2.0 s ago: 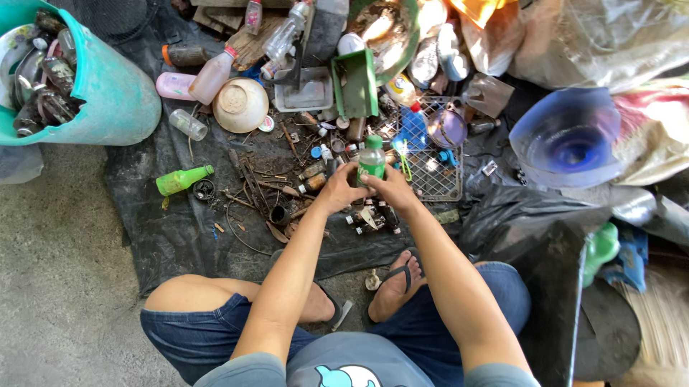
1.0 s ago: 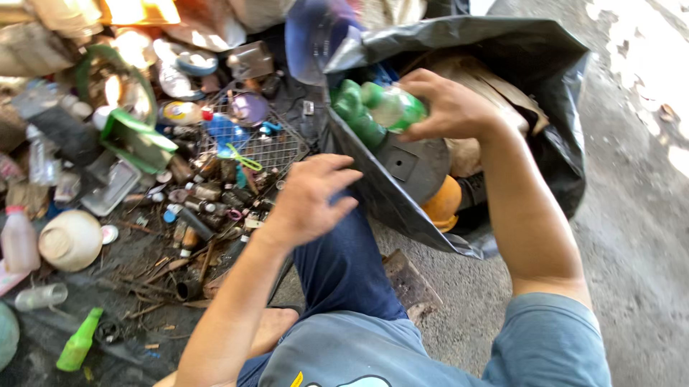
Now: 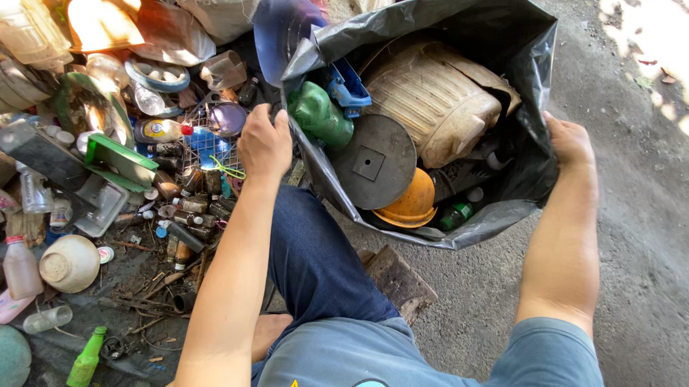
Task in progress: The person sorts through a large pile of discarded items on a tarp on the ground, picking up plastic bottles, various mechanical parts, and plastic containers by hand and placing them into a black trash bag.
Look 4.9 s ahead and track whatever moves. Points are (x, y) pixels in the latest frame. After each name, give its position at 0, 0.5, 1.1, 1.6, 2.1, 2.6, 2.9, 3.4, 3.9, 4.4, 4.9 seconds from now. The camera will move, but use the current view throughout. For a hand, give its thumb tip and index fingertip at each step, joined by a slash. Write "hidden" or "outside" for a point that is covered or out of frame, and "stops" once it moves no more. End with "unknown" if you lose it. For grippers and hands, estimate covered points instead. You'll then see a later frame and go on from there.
black trash bag: (422, 124) (423, 128) (453, 105) (458, 104) (487, 112) stops
dirty round green lid: (95, 110) (95, 110) (95, 110) (95, 110) (95, 110) (95, 110) (95, 110) (136, 127) (166, 195) (171, 201) (171, 168)
green rectangular filter: (121, 162) (121, 162) (121, 162) (121, 162) (121, 162) (121, 162) (121, 162) (121, 162) (160, 236) (166, 252) (155, 281)
left hand: (283, 111)/(268, 111) (301, 106)/(310, 130) (280, 37)/(283, 68) (222, 79)/(219, 103) (211, 224)/(210, 231) (227, 247)/(230, 251) (208, 246)/(213, 249) (199, 237)/(201, 239) (202, 230)/(196, 232) (196, 254)/(193, 256) (160, 268)/(160, 270)
right hand: (547, 113)/(541, 121) (514, 105)/(523, 117) (662, 26)/(651, 45) (600, 34)/(620, 24) (192, 172)/(191, 157) (196, 195)/(202, 186) (163, 168)/(175, 144) (189, 155)/(190, 153) (217, 206)/(218, 206) (219, 207)/(220, 207) (216, 179)/(217, 180)

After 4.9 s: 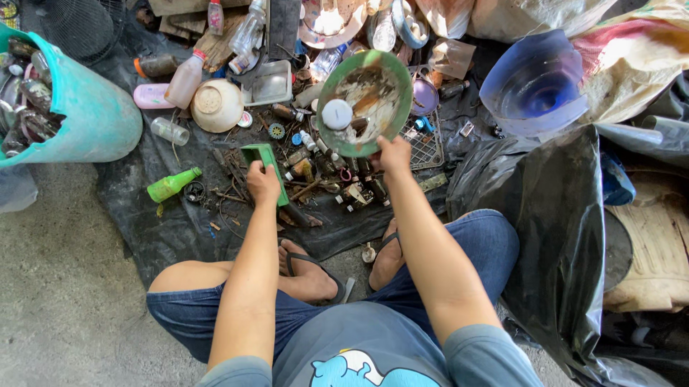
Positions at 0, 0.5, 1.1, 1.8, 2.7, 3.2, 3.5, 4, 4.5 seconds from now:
dirty round green lid: (365, 103) (511, 73) outside outside outside hidden hidden hidden hidden
green rectangular filter: (264, 172) (315, 132) outside (623, 295) (627, 324) stops
left hand: (270, 163)/(266, 164) (319, 131)/(318, 128) (680, 227)/outside (642, 323)/(664, 321) (399, 139)/(399, 130) (304, 197)/(301, 197) (301, 201)/(293, 193) (306, 179)/(298, 167) (291, 148)/(278, 134)
right hand: (379, 137)/(377, 138) (533, 125)/(520, 122) outside (688, 355)/outside (533, 202)/(547, 178) (389, 157)/(395, 145) (388, 158)/(389, 143) (384, 156)/(379, 137) (384, 152)/(385, 136)

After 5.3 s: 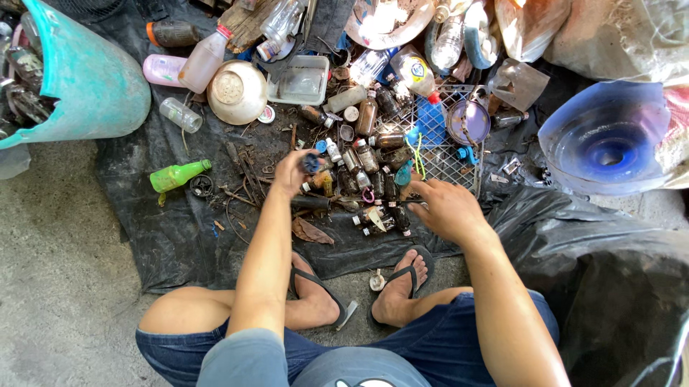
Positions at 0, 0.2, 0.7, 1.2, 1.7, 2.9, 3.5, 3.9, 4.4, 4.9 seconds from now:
small toy wheel: (311, 163) (377, 186) (392, 201) (395, 194) (389, 194) (400, 209) (392, 216) (577, 241) outside outside
dark gray pipe: (310, 202) (310, 202) (310, 202) (313, 202) (296, 242) (319, 227) (334, 193) (591, 189) outside outside
short black pipe fitting: (276, 223) (276, 223) (276, 223) (276, 223) hidden hidden hidden (651, 297) outside hidden
left hand: (302, 149)/(317, 150) (372, 172)/(378, 177) (390, 193)/(389, 192) (317, 211)/(307, 199) (304, 229)/(294, 226) (322, 233)/(311, 219) (345, 198)/(331, 183) (592, 208)/(564, 205) outside (521, 267)/(521, 260)
right hand: (412, 208)/(414, 184) (381, 218)/(383, 175) (394, 207)/(400, 193) (406, 201)/(402, 189) (399, 198)/(396, 182) (404, 217)/(404, 204) (393, 223)/(394, 206) (593, 261)/(594, 231) outside outside

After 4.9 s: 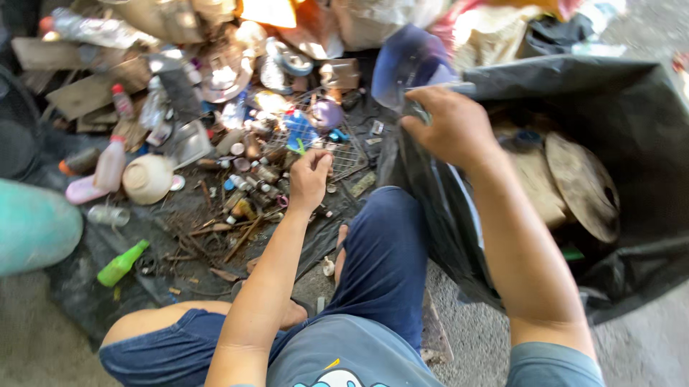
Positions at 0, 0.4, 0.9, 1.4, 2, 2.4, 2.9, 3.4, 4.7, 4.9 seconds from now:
dark gray pipe: (490, 127) (456, 138) stops
clear rectangular plastic container: (187, 144) (187, 144) (187, 144) (187, 144) (239, 155) (249, 142) (252, 140) (250, 140) (274, 138) (296, 93)
blue-label clear water bottle: (234, 112) (234, 112) (234, 112) (234, 112) (234, 112) (234, 112) (234, 112) (234, 112) (247, 176) (253, 156)
left hand: (327, 155)/(331, 153) (276, 214)/(275, 213) (245, 216)/(246, 220) (235, 170)/(224, 161) (269, 169)/(276, 169) (253, 164)/(255, 159) (243, 167)/(230, 154) (237, 144)/(229, 147) (241, 191)/(229, 193) (246, 175)/(229, 170)
right hand: (406, 123)/(411, 94) (267, 180)/(264, 163) (285, 168)/(287, 154) (278, 165)/(278, 152) (280, 165)/(267, 148) (285, 168)/(285, 165) (291, 167)/(286, 167) (292, 165)/(285, 166) (294, 145)/(300, 140) (327, 101)/(343, 94)

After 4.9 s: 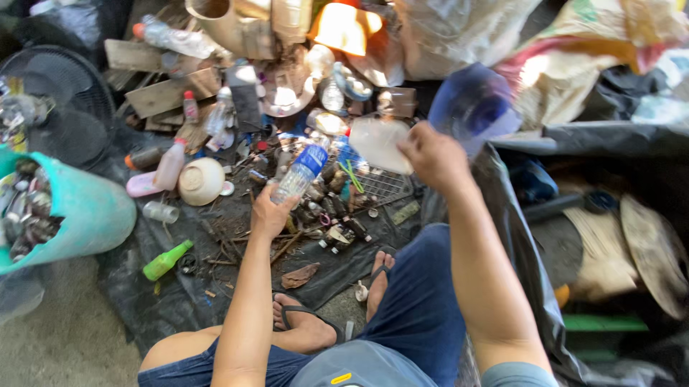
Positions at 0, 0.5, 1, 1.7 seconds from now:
clear rectangular plastic container: (381, 145) outside (619, 279) (552, 312)
blue-label clear water bottle: (300, 174) (496, 164) (529, 193) (529, 193)
left hand: (296, 198)/(278, 189) (491, 222)/(474, 168) (468, 276)/(464, 276) (469, 278)/(475, 265)
right hand: (398, 144)/(413, 138) outside (644, 266)/(649, 261) (554, 188)/(568, 162)

